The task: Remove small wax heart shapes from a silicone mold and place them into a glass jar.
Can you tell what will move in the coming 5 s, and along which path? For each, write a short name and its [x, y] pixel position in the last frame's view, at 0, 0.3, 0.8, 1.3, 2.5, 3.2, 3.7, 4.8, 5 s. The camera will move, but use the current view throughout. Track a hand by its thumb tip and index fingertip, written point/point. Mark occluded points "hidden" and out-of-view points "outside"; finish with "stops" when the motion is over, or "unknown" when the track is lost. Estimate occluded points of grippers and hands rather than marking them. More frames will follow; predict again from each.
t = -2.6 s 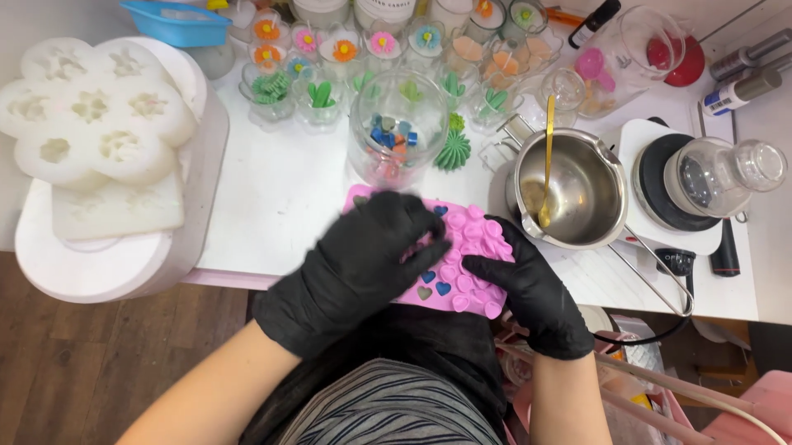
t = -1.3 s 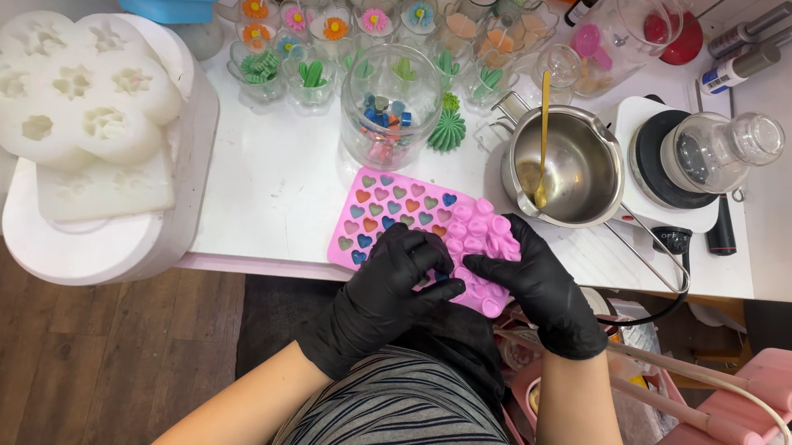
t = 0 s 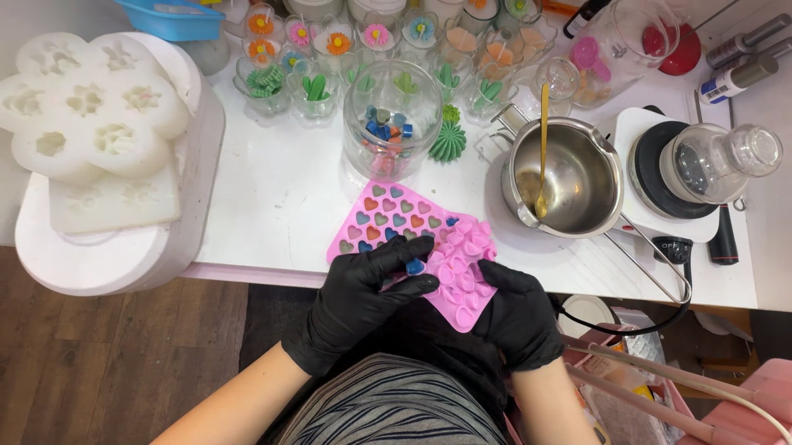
pink silicone heart mold: [415, 250] [411, 243] [433, 251] [432, 251] [401, 262] [403, 266] [401, 263] stops
blue wax heart: [452, 221] [446, 219] [459, 211] [443, 214] [399, 217] hidden hidden hidden hidden
left hand: [432, 291]/[428, 242] [425, 270]/[426, 238] [432, 123]/[425, 66] [436, 233]/[440, 195] [420, 222]/[423, 192] [419, 233]/[421, 198] [420, 216]/[426, 191] [407, 223]/[428, 194] [411, 216]/[429, 197]
right hand: [484, 268]/[456, 249] [486, 268]/[460, 253] [507, 252]/[490, 231] [499, 244]/[492, 229] [429, 208]/[448, 203] [425, 217]/[448, 199] [423, 215]/[441, 199] [438, 208]/[445, 196] [441, 210]/[449, 196]

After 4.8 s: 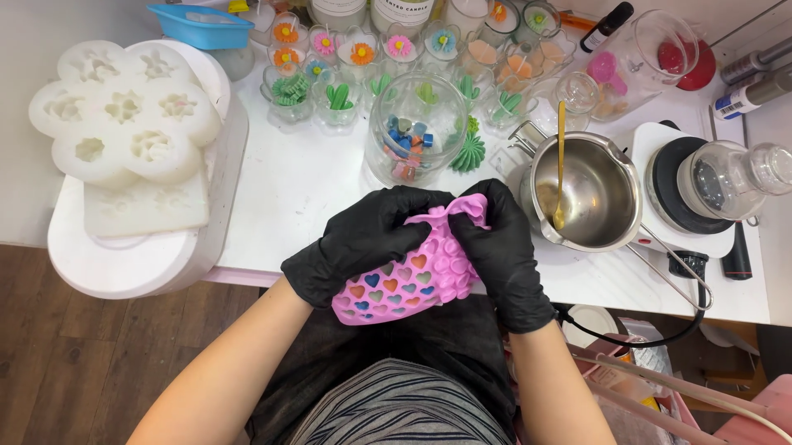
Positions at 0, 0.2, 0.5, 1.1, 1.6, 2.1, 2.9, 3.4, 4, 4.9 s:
left hand: [425, 233]/[446, 204] [428, 226]/[446, 206] [430, 226]/[447, 207] [431, 219]/[435, 195] [433, 230]/[444, 197] [425, 228]/[441, 209] [422, 238]/[435, 222] [457, 241]/[459, 210] [451, 247]/[450, 188] [459, 240]/[457, 205]
right hand: [454, 218]/[461, 205] [456, 220]/[465, 206] [464, 233]/[467, 209] [464, 206]/[476, 196] [462, 201]/[479, 204] [485, 246]/[482, 211] [463, 240]/[473, 228] [467, 251]/[469, 235] [457, 220]/[474, 217] [452, 236]/[469, 221]

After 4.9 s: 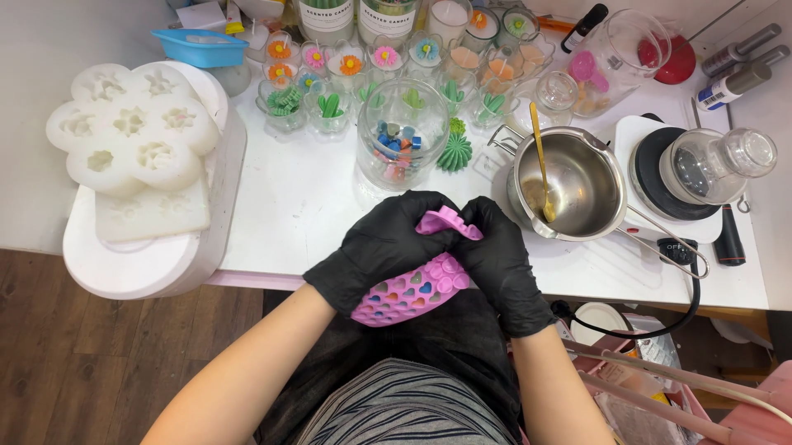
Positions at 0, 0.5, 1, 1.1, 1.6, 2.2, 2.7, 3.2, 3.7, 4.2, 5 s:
left hand: [451, 239]/[448, 206] [448, 213]/[442, 199] [440, 217]/[441, 198] [442, 215]/[437, 196] [441, 224]/[446, 206] [427, 210]/[423, 187] [438, 235]/[423, 198] [422, 233]/[409, 186] [447, 245]/[439, 194] [437, 234]/[457, 203] [446, 228]/[442, 207]
right hand: [447, 237]/[463, 222] [468, 240]/[465, 223] [457, 226]/[467, 217] [462, 228]/[466, 220] [455, 233]/[460, 217] [466, 227]/[453, 204] [442, 222]/[455, 207] [471, 246]/[461, 222] [461, 225]/[474, 219] [461, 219]/[471, 208] [454, 238]/[465, 232]

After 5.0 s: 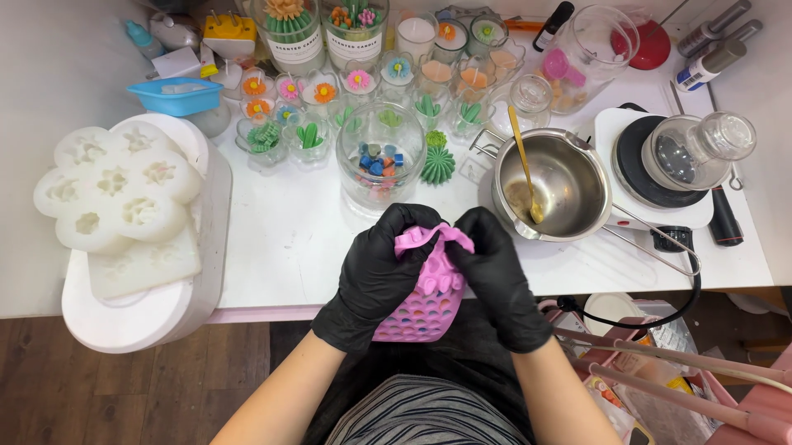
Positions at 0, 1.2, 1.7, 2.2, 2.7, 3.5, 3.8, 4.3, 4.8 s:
pink silicone heart mold: [428, 282] [433, 258] [420, 262] [427, 256] [429, 261] [424, 268] [425, 266] [425, 260] [429, 246]
left hand: [434, 238]/[429, 218] [431, 245]/[420, 209] [408, 234]/[401, 212] [427, 242]/[409, 198] [431, 243]/[415, 210] [425, 248]/[417, 222] [427, 245]/[419, 221] [426, 239]/[418, 217] [406, 250]/[408, 241]
right hand: [447, 244]/[456, 237] [446, 213]/[460, 192] [447, 242]/[441, 216] [438, 221]/[454, 218] [446, 231]/[463, 224] [446, 247]/[446, 229] [441, 241]/[444, 222] [440, 250]/[438, 230] [452, 241]/[452, 215]

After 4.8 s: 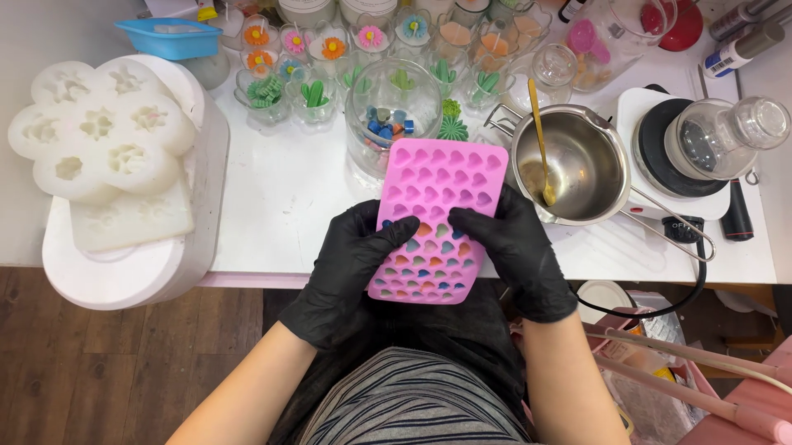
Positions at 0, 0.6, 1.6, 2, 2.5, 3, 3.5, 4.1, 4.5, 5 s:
pink silicone heart mold: [434, 224] [444, 241] [418, 248] [418, 245] [411, 241] [413, 250] [421, 243] [425, 255] stops
handful of colored wax hearts: hidden hidden [423, 226] [431, 219] [446, 218] [440, 223] [471, 235] [471, 244] [471, 250] [466, 239]
left hand: [411, 225]/[413, 217] [408, 254]/[395, 252] [409, 221]/[405, 223] [407, 215]/[399, 220] [395, 226]/[386, 226] [408, 223]/[397, 226] [416, 230]/[391, 208] [424, 228]/[401, 204] [421, 229]/[411, 224] [411, 210]/[417, 209]
right hand: [459, 220]/[460, 193] [468, 229]/[481, 205] [410, 245]/[417, 202] [421, 235]/[421, 198] [428, 235]/[423, 206] [420, 241]/[419, 213] [447, 248]/[443, 221] [455, 240]/[446, 221] [442, 274]/[445, 231] [444, 252]/[441, 225]

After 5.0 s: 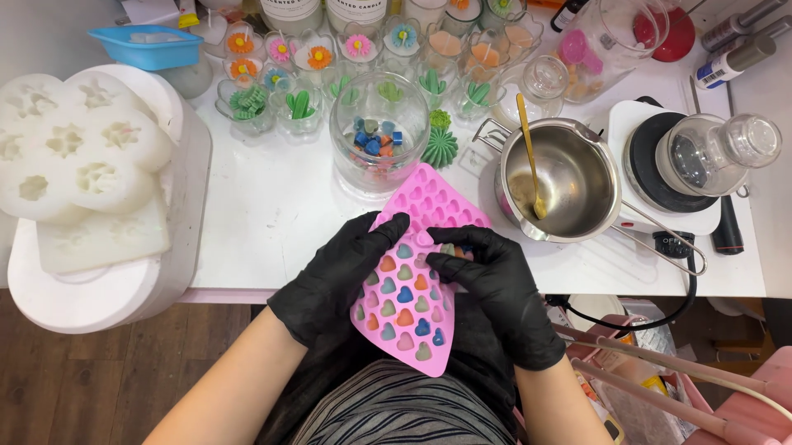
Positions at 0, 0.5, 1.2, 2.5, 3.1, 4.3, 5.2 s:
pink silicone heart mold: [417, 263] [418, 259] [418, 266] [428, 252] [431, 260] [429, 254] [426, 248]
handful of colored wax hearts: [458, 251] [495, 183] hidden hidden hidden hidden hidden
green wax heart: hidden hidden [467, 276] hidden [442, 248] hidden hidden
left hand: [401, 222]/[408, 220] [409, 247]/[421, 231] [406, 248]/[413, 227] [470, 282]/[478, 243] [452, 258]/[459, 237] [448, 286]/[454, 257] [397, 126]/[385, 61]
right hand: [435, 264]/[432, 236] [474, 207]/[469, 168] [507, 257]/[490, 258] [486, 278]/[482, 266] [488, 276]/[488, 265] [477, 272]/[479, 261] [468, 281]/[467, 254]

